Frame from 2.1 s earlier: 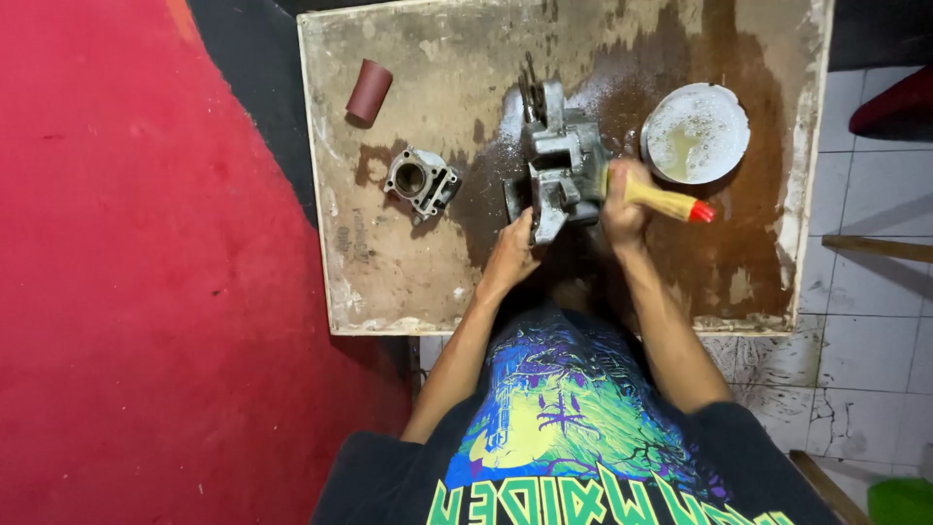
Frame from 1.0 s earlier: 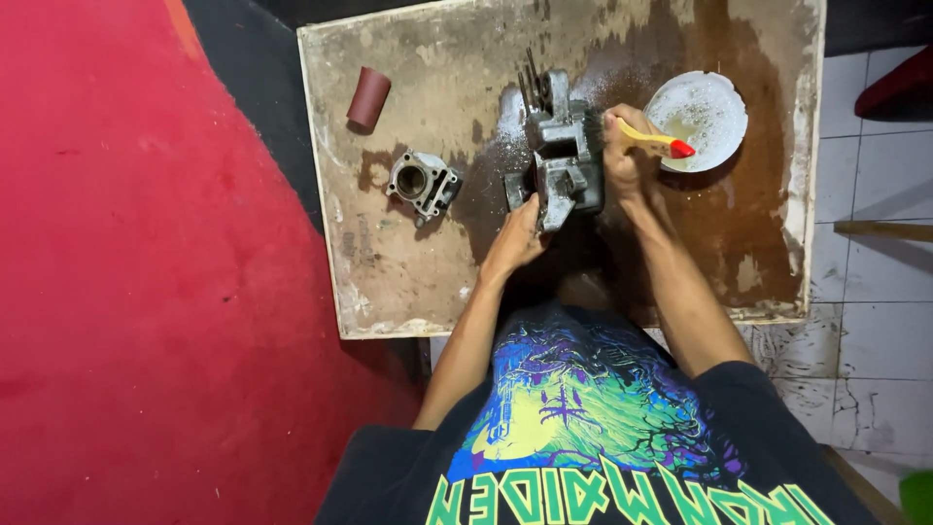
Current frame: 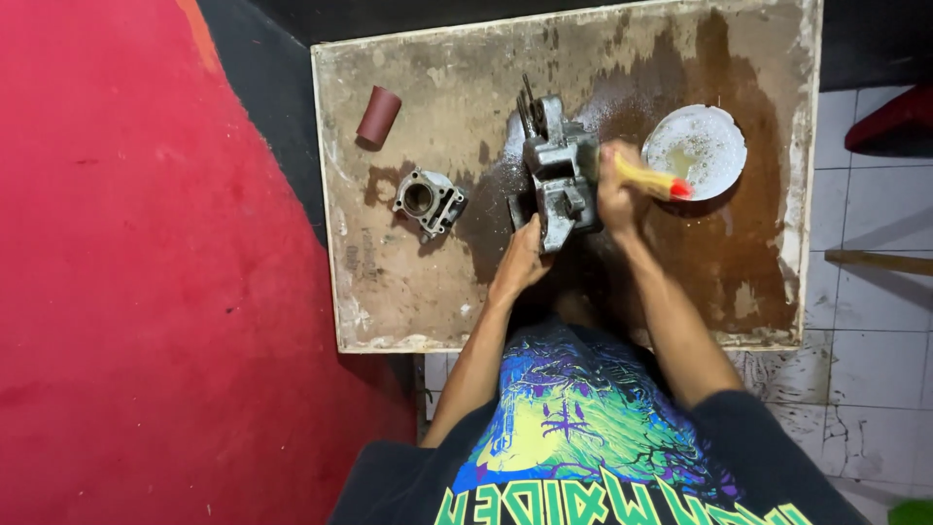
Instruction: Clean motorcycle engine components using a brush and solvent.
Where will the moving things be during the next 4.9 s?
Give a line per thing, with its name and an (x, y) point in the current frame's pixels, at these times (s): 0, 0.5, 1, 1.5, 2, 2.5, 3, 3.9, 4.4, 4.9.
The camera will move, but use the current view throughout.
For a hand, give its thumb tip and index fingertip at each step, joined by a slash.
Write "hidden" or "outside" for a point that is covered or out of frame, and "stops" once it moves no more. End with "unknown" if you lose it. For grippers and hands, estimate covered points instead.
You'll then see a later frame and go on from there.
yellow paintbrush with red tip: (636, 175) (634, 162) (585, 214) (587, 239) (620, 226) (603, 220) (588, 253) (635, 207) (612, 205) (561, 262)
left hand: (550, 256)/(550, 215) (528, 252)/(538, 213) (513, 255)/(516, 212) (519, 259)/(532, 225) (511, 263)/(524, 221) (513, 263)/(526, 225) (513, 262)/(528, 223) (517, 255)/(527, 223) (515, 251)/(526, 217) (513, 248)/(517, 207)
right hand: (603, 151)/(594, 157) (602, 152)/(598, 155) (563, 211)/(569, 206) (564, 220)/(564, 216) (581, 217)/(577, 217) (571, 217)/(568, 211) (563, 232)/(563, 233) (602, 194)/(601, 193) (584, 199)/(581, 197) (541, 258)/(542, 253)

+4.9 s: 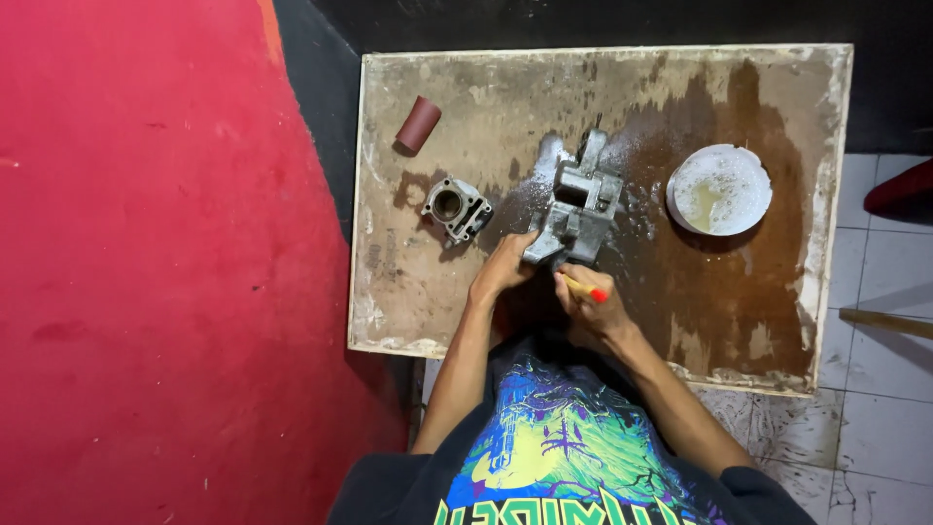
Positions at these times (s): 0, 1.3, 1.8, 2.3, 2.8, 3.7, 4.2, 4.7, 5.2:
yellow paintbrush with red tip: (577, 283) (740, 208) (589, 249) (587, 221) (591, 225) (588, 228) (600, 213) (599, 206) (612, 207)
left hand: (528, 269)/(537, 230) (535, 275)/(546, 241) (546, 280)/(558, 251) (543, 280)/(552, 251) (547, 281)/(558, 252) (551, 282)/(558, 252) (540, 276)/(552, 247) (544, 281)/(556, 249) (541, 262)/(556, 245)
right hand: (559, 277)/(559, 273) (736, 192)/(724, 185) (575, 242)/(578, 247) (576, 212)/(577, 204) (571, 233)/(578, 244) (577, 214)/(578, 218) (592, 203)/(591, 210) (591, 194)/(588, 210) (601, 198)/(596, 214)

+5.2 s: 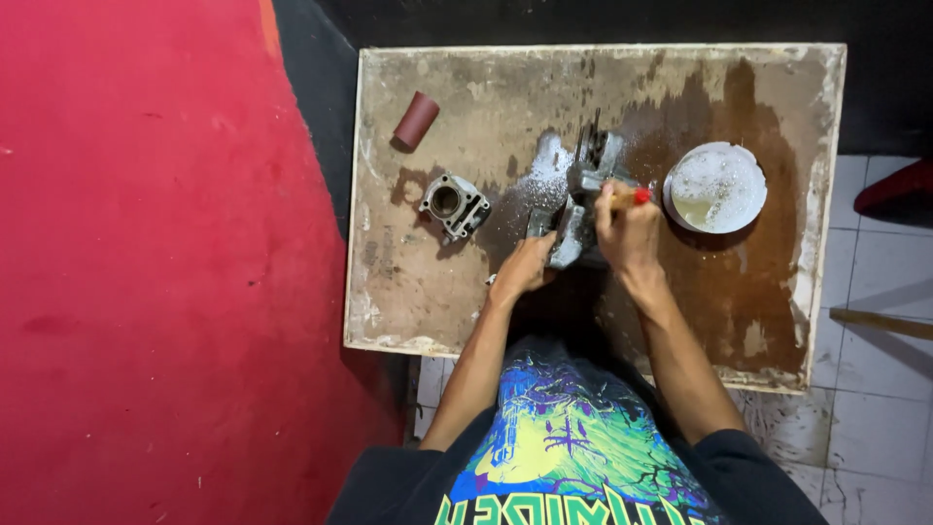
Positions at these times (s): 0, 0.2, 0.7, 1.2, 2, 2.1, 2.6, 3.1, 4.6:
yellow paintbrush with red tip: (615, 200) (577, 238) (602, 212) (608, 188) (599, 213) (580, 233) (598, 212) (602, 213) (599, 244)
left hand: (540, 256)/(555, 239) (552, 272)/(561, 239) (548, 267)/(557, 243) (548, 273)/(557, 241) (546, 276)/(552, 250) (546, 279)/(551, 252) (544, 271)/(552, 251) (537, 267)/(549, 252) (539, 276)/(552, 245)
right hand: (604, 191)/(599, 207) (575, 228)/(575, 249) (594, 193)/(587, 197) (596, 193)/(592, 214) (592, 195)/(587, 211) (575, 220)/(572, 237) (589, 193)/(584, 204) (599, 196)/(596, 204) (583, 237)/(585, 259)

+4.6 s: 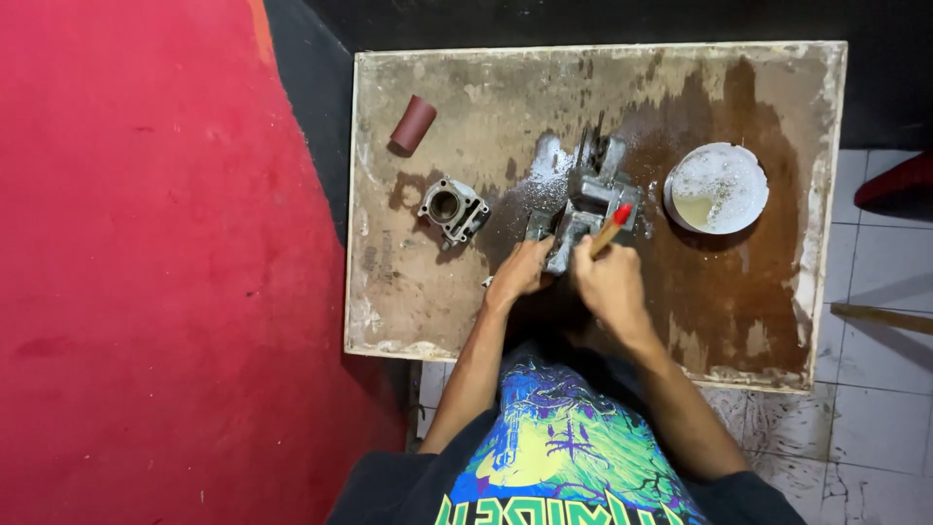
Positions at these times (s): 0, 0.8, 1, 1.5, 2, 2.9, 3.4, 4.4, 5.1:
yellow paintbrush with red tip: (601, 241) (606, 229) (617, 199) (618, 217) (602, 237) (596, 238) (736, 199) (650, 235) (632, 246)
left hand: (540, 273)/(553, 242) (541, 271)/(556, 244) (534, 264)/(552, 246) (538, 267)/(555, 249) (542, 268)/(558, 247) (543, 267)/(557, 246) (537, 262)/(553, 247) (524, 267)/(544, 241) (521, 269)/(539, 245)
right hand: (584, 234)/(586, 256) (593, 226)/(589, 242) (608, 184)/(600, 199) (600, 205)/(592, 225) (592, 222)/(586, 233) (586, 225)/(584, 233) (736, 189)/(733, 189) (630, 228)/(622, 209) (610, 240)/(608, 233)

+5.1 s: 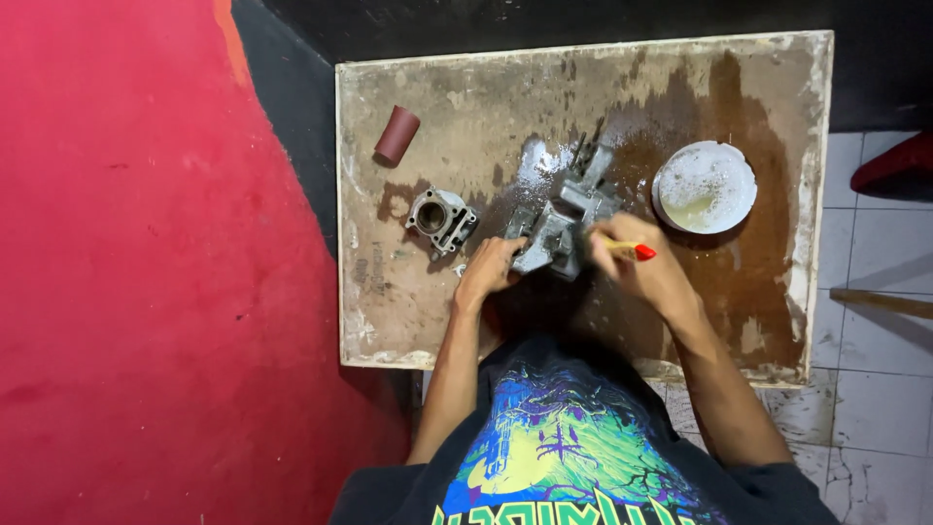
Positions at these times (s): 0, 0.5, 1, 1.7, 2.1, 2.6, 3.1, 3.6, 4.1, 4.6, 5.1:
yellow paintbrush with red tip: (615, 245) (641, 169) (613, 224) (640, 177) (655, 153) (650, 133) (623, 166) (614, 190) (609, 197) (612, 219) (568, 256)
large grey metal engine crankcase: (566, 214) (571, 215) (565, 214) (572, 215) (573, 216) (576, 218) (572, 220) (560, 223) (553, 229) (549, 228) (516, 209)
left hand: (511, 271)/(527, 245) (511, 269)/(528, 241) (506, 266)/(525, 239) (511, 268)/(528, 240) (507, 269)/(527, 241) (509, 266)/(529, 243) (502, 265)/(522, 238) (488, 261)/(511, 235) (536, 292)/(576, 290) (512, 252)/(555, 230) (527, 233)/(528, 220)
right hand: (593, 240)/(591, 232) (626, 150)/(621, 149) (596, 208)/(587, 216) (629, 164)/(616, 185) (653, 128)/(633, 144) (647, 111)/(629, 138) (621, 171)/(594, 160) (616, 204)/(583, 179) (621, 193)/(589, 179) (618, 215)/(596, 193) (569, 262)/(571, 229)

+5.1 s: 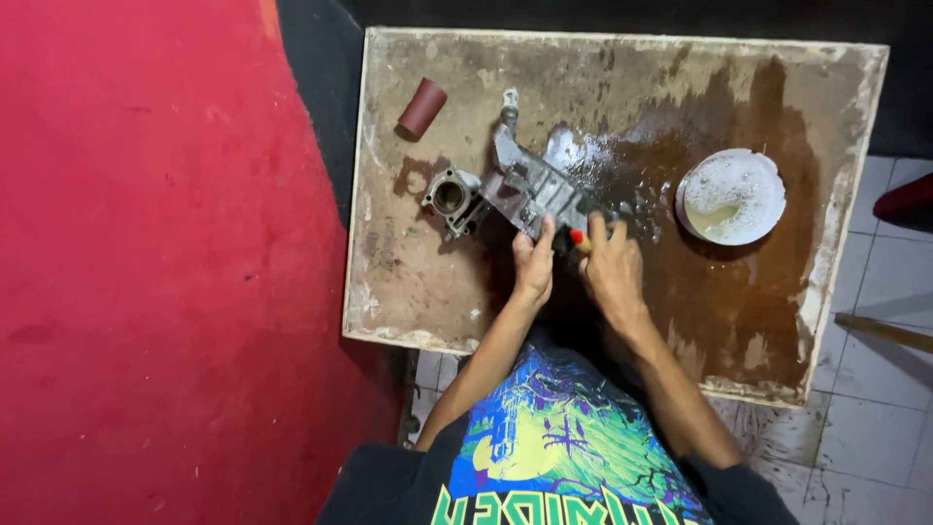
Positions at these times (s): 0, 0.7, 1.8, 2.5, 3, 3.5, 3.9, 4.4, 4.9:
yellow paintbrush with red tip: (586, 245) (761, 213) (761, 215) (605, 128) (580, 209) (553, 151) (578, 90) (566, 177) (572, 139)
large grey metal engine crankcase: (538, 193) (532, 177) (569, 194) (576, 205) (573, 189) (566, 197) stops
left hand: (548, 218)/(549, 206) (561, 224)/(536, 200) (578, 251)/(548, 215) (588, 260)/(558, 227) (573, 235)/(557, 206) (576, 236)/(560, 211) (581, 238)/(564, 207) (574, 237)/(555, 213) (576, 231)/(553, 211)
right hand: (586, 251)/(593, 218) (752, 199)/(755, 193) (752, 200)/(745, 185) (592, 138)/(595, 148) (562, 231)/(558, 221) (550, 164)/(551, 163) (565, 123)/(573, 130) (562, 169)/(566, 174) (560, 154)/(566, 173)

